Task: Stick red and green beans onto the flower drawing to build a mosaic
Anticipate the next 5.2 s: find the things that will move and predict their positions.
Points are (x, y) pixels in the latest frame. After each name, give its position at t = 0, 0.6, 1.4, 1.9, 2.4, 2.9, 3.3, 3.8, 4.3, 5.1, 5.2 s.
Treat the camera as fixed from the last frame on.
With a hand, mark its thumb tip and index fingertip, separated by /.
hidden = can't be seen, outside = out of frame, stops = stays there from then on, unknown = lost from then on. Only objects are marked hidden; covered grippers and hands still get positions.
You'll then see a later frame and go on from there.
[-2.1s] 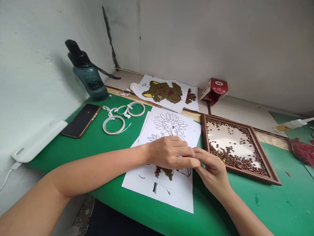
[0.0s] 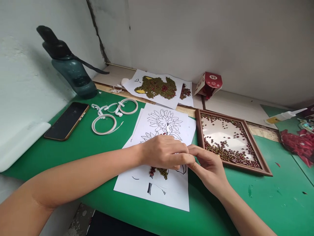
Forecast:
left hand: (183, 158)/(191, 159) (184, 158)/(194, 161) (179, 153)/(190, 159) (173, 143)/(187, 138) (176, 145)/(188, 143) (177, 146)/(189, 145) (176, 147)/(189, 145) (176, 154)/(193, 149) (179, 168)/(193, 155) (178, 162)/(189, 158) (178, 161)/(188, 158)
right hand: (184, 158)/(182, 160) (185, 159)/(184, 161) (185, 157)/(185, 159) (178, 160)/(176, 163) (178, 166)/(175, 169) (177, 165)/(175, 168) (181, 168)/(176, 170) (191, 154)/(185, 155) (213, 139)/(212, 132) (214, 141)/(211, 133) (216, 139)/(213, 131)

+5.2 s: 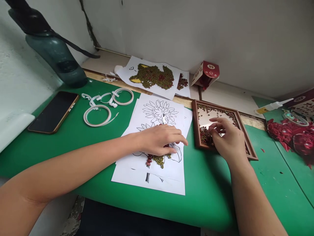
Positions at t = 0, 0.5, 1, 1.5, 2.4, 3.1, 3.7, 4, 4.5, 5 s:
left hand: (176, 150)/(185, 147) (176, 143)/(185, 145) (176, 143)/(183, 143) (175, 141)/(183, 141) (182, 143)/(185, 146) stops
right hand: (212, 129)/(209, 121) (213, 129)/(211, 120) (213, 129)/(210, 119) (208, 130)/(204, 124) (185, 145)/(192, 136) (185, 143)/(188, 131) (184, 145)/(186, 132) (184, 145)/(185, 132) stops

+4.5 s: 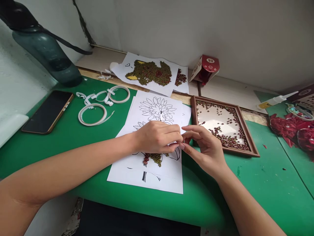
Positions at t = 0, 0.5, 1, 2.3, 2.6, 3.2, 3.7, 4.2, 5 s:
left hand: (177, 139)/(177, 142) (177, 140)/(177, 142) (175, 139)/(175, 142) (177, 141)/(175, 143) (177, 141)/(176, 142) (175, 141)/(176, 143) (175, 140)/(177, 142) (177, 140)/(177, 142) (170, 138)/(176, 143)

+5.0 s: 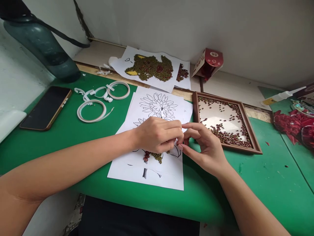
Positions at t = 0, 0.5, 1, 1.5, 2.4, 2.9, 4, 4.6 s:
left hand: (171, 135)/(177, 140) (166, 132)/(170, 137) (167, 132)/(170, 137) (167, 132)/(171, 137) (170, 137)/(177, 138) (174, 153)/(184, 143) unknown
right hand: (180, 144)/(181, 127) (175, 152)/(175, 121) (174, 153)/(175, 120) (173, 153)/(174, 120) (186, 138)/(188, 118) (207, 121)/(210, 106) (200, 121)/(201, 111) (200, 121)/(200, 110)

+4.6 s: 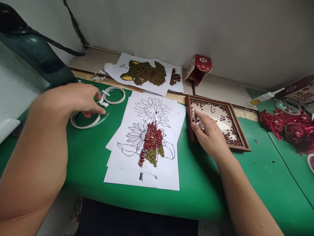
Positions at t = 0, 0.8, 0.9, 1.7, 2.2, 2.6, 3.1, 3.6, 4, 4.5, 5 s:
white double-sided tape roll: (85, 118) (91, 120) (91, 118) (130, 124) (180, 135) (192, 141) (192, 138) (185, 142) (181, 141) (177, 140) (180, 141)
left hand: (106, 114)/(99, 103) (100, 111)/(106, 106) (100, 109)/(105, 105) (141, 107)/(140, 117) (172, 138)/(185, 120) (172, 143)/(190, 120) (170, 129)/(177, 121) (157, 124)/(163, 124) (158, 126)/(161, 127) (162, 128)/(164, 127) (163, 127)/(165, 128)
right hand: (192, 123)/(192, 112) (192, 123)/(191, 112) (192, 122)/(191, 112) (192, 122)/(191, 111) (184, 170)/(183, 118) (182, 174)/(185, 121) (196, 154)/(176, 124) (184, 139)/(175, 142) (180, 137)/(175, 144) (177, 135)/(173, 143) (176, 135)/(174, 142)

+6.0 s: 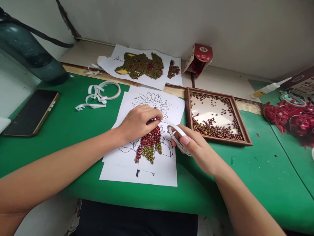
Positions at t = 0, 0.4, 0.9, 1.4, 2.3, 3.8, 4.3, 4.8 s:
white double-sided tape roll: (180, 140) (180, 141) (180, 145) (180, 146) (180, 146) (182, 147) (180, 148) (180, 150)
left hand: (158, 120)/(160, 121) (158, 124)/(162, 127) (157, 125)/(161, 128) (158, 124)/(162, 126) (156, 125)/(159, 128) (157, 128)/(159, 130) stops
right hand: (177, 134)/(173, 141) (176, 135)/(177, 145) (174, 138)/(169, 139) (174, 139)/(169, 141) (173, 139)/(169, 141) (180, 132)/(174, 148) (181, 133)/(174, 150) (179, 135)/(182, 154)

